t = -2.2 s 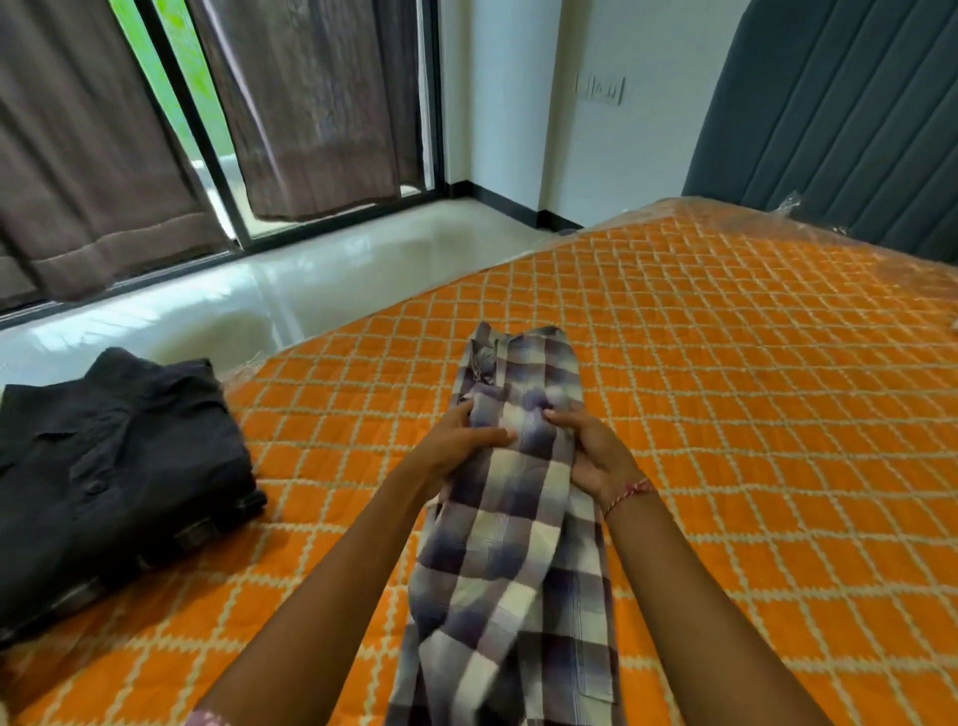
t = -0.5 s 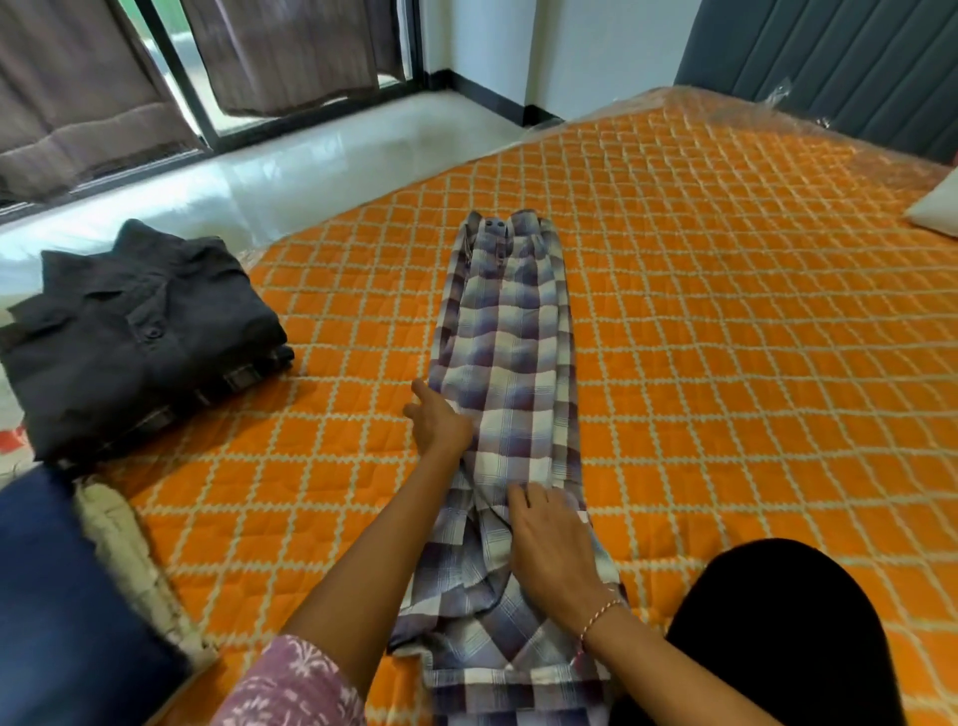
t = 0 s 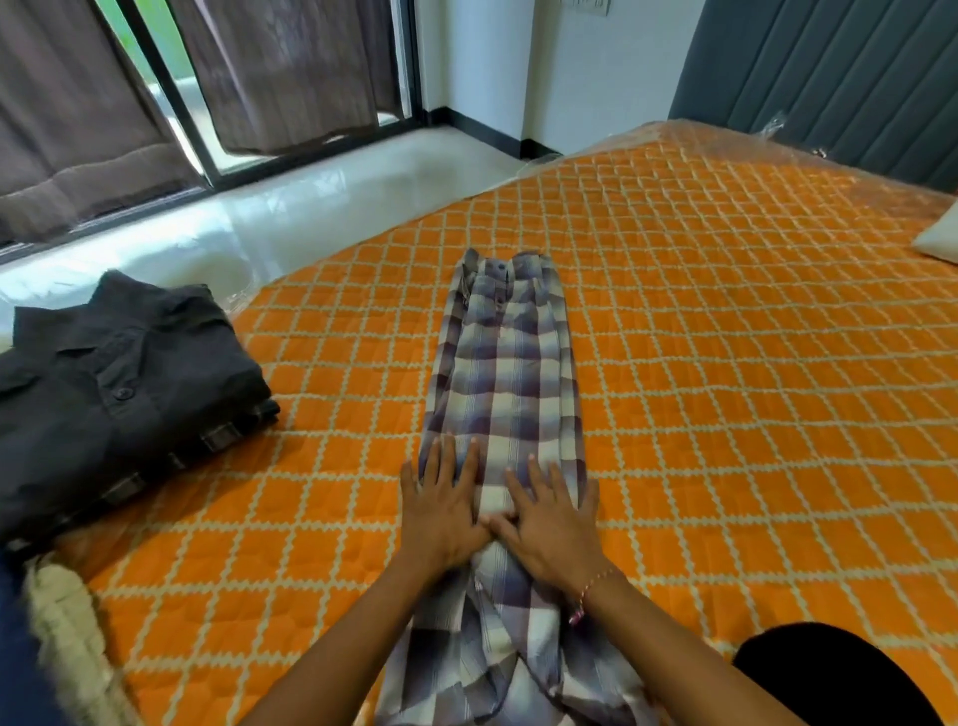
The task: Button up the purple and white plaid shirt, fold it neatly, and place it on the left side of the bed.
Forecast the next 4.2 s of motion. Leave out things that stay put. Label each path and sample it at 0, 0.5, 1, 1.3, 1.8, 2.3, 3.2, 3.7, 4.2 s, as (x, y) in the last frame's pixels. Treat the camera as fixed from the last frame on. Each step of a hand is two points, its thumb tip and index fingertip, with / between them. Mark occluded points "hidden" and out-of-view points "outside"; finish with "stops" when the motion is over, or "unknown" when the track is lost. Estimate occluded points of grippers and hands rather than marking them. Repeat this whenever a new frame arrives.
purple and white plaid shirt: (504, 486) (505, 409) (506, 393) (506, 440) (502, 552) (509, 606) (524, 482) stops
left hand: (504, 506)/(467, 436) (478, 305)/(457, 309) (480, 281)/(482, 269) (438, 390)/(452, 386) (513, 486)/(500, 424) (418, 621)/(447, 540) (470, 417)/(471, 440) (452, 442)/(431, 429) (556, 360)/(548, 380)
right hand: (478, 503)/(500, 462) (536, 294)/(548, 311) (540, 277)/(543, 265) (545, 381)/(538, 368) (508, 473)/(509, 418) (609, 627)/(548, 548) (585, 424)/(582, 442) (598, 453)/(598, 469) (541, 457)/(577, 417)

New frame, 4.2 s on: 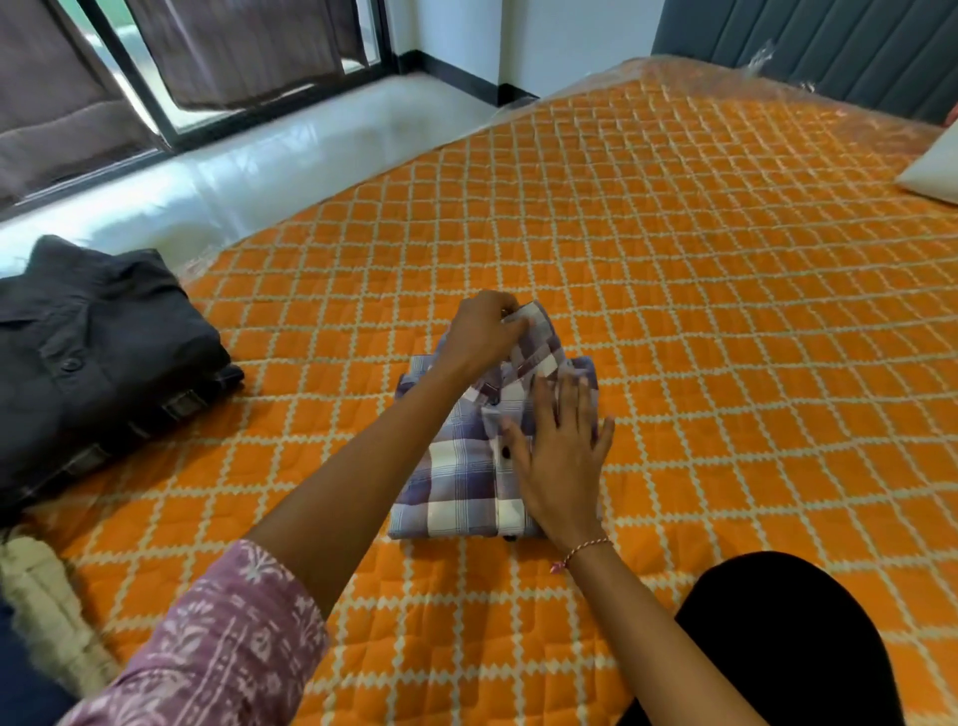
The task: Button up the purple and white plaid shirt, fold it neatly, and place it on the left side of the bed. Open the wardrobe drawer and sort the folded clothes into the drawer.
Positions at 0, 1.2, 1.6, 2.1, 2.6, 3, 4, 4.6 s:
purple and white plaid shirt: (486, 437) (503, 441) (430, 412) (123, 301) (94, 319) (128, 307) stops
left hand: (522, 317)/(514, 337) (423, 431)/(432, 442) (308, 428)/(320, 416) outside outside outside unknown
right hand: (505, 415)/(544, 374) (546, 428)/(534, 436) (458, 395)/(448, 392) (109, 267)/(106, 251) (81, 288)/(96, 231) outside unknown

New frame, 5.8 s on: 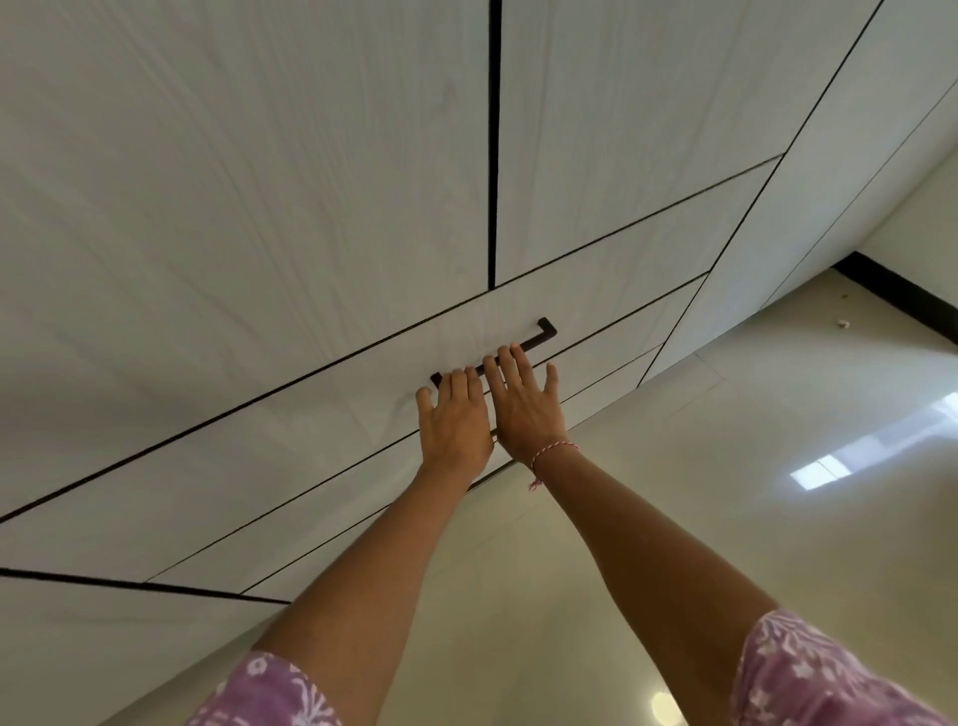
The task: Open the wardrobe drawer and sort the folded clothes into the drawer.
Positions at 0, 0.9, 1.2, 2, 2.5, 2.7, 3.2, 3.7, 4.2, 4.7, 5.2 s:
folded blue jeans stacked with beige trousers: outside outside outside outside outside outside outside outside hidden outside (310, 604)
white wardrobe drawer with black handle: (491, 353) (494, 449) (512, 484) (547, 639) (572, 615) stops
left hand: (489, 418)/(467, 357) (553, 504)/(549, 419) (594, 608)/(591, 514) outside outside unknown
right hand: (491, 412)/(489, 352) (612, 462)/(678, 430) (612, 555)/(684, 508) outside outside unknown

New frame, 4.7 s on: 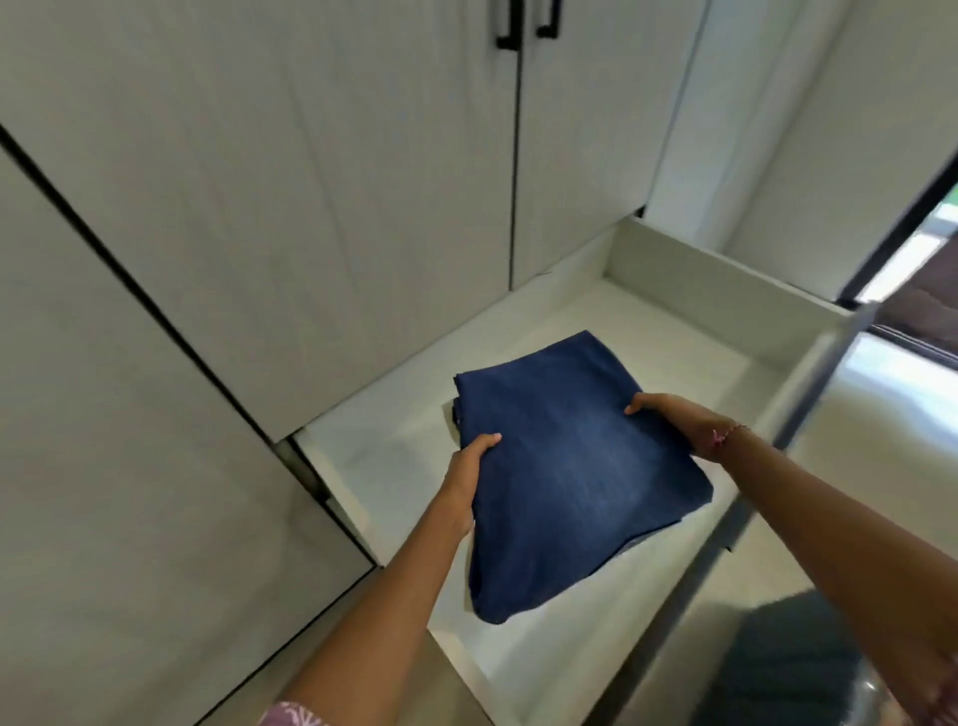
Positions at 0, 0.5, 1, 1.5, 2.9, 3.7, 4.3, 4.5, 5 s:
folded blue jeans stacked with beige trousers: (569, 467) (435, 483) (436, 481) (419, 471) stops
folded T-shirt stack with white and red printed top: outside outside outside outside (950, 718) (906, 446) (560, 392) (527, 405) (520, 391)
left hand: (499, 440)/(505, 446) (390, 473)/(389, 493) (421, 462)/(376, 446) (769, 444)/(736, 383) (951, 676)/(911, 650) (867, 407)/(839, 400) (521, 385)/(516, 384) (494, 405)/(478, 403) (544, 372)/(519, 347)
right hand: (609, 411)/(606, 422) (457, 429)/(459, 428) (494, 423)/(511, 404) (776, 433)/(814, 395) outside outside (596, 355)/(592, 352) (557, 371)/(556, 361) (589, 354)/(593, 333)

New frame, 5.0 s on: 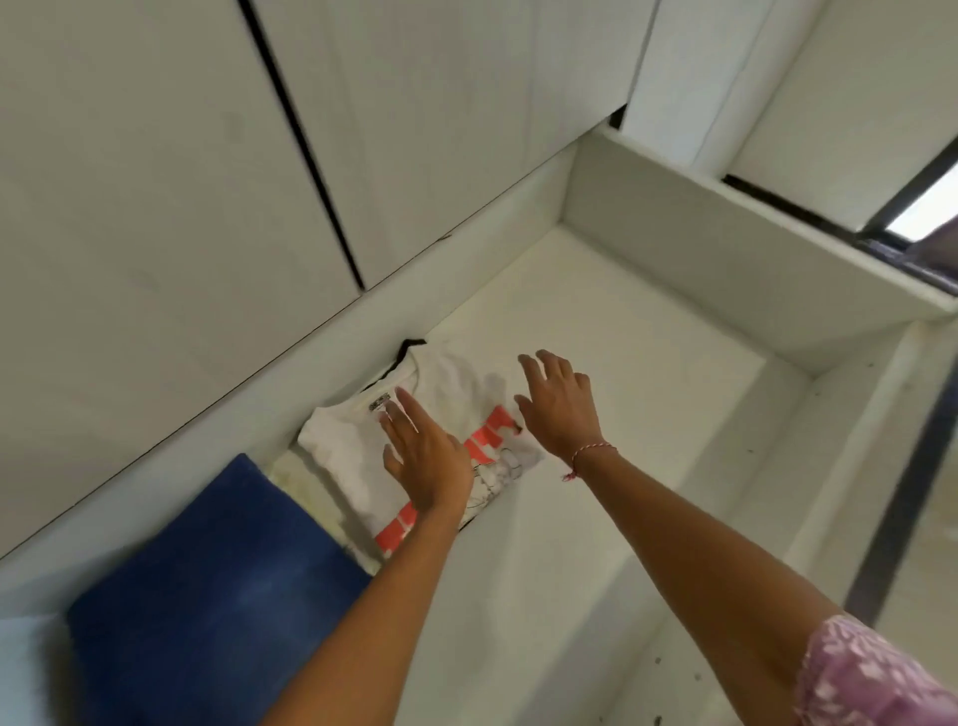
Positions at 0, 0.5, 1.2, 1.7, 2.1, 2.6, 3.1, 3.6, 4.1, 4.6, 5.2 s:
purple and white plaid shirt: outside outside outside outside outside outside outside (757, 260) (550, 315) (557, 301) (540, 264)
stack of folded dark shirts: outside outside outside outside outside outside outside (765, 407) (597, 390) (622, 373) (601, 406)
left hand: (443, 429)/(397, 386) outside outside outside outside outside outside (716, 245)/(680, 270) (530, 304)/(477, 337) (571, 317)/(506, 287) (726, 670)/(644, 591)
right hand: (525, 386)/(534, 345) outside outside outside outside outside outside (873, 159)/(805, 202) (584, 255)/(583, 260) (620, 245)/(634, 195) (741, 589)/(761, 481)

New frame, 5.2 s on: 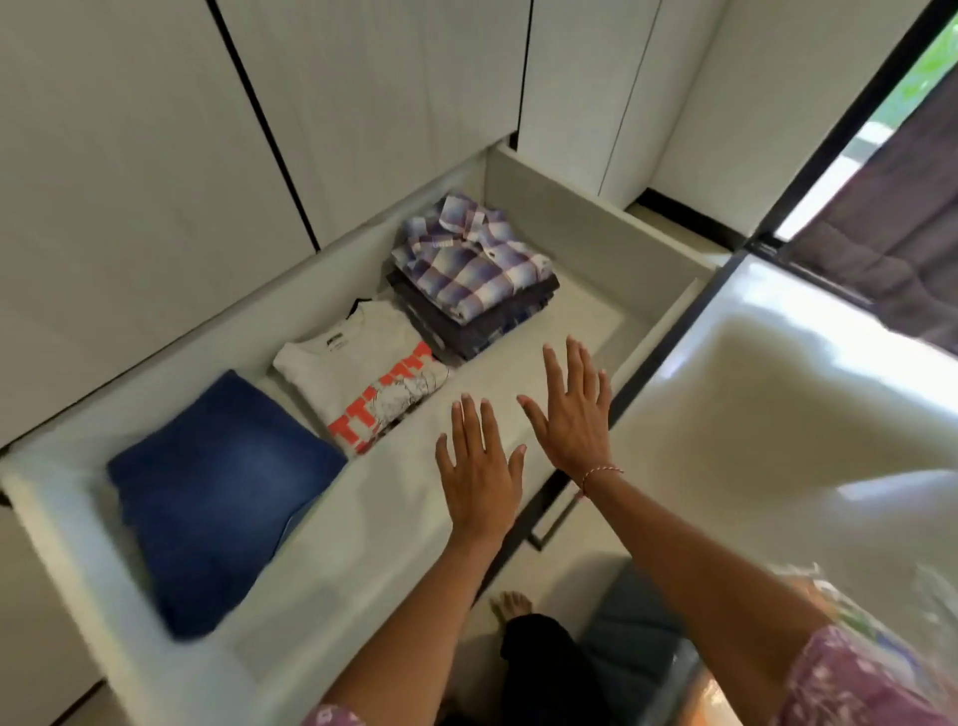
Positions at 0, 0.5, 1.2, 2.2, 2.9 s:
white wardrobe drawer with black handle: (419, 457) (419, 457) (356, 394) (299, 346) (315, 312)
left hand: (524, 459)/(482, 422) (508, 573)/(474, 490) (411, 470)/(373, 405) (290, 350)/(250, 291) (248, 322)/(243, 261)
right hand: (518, 397)/(546, 352) (474, 488)/(494, 422) (383, 409)/(402, 358) (269, 344)/(278, 268) (228, 298)/(305, 242)

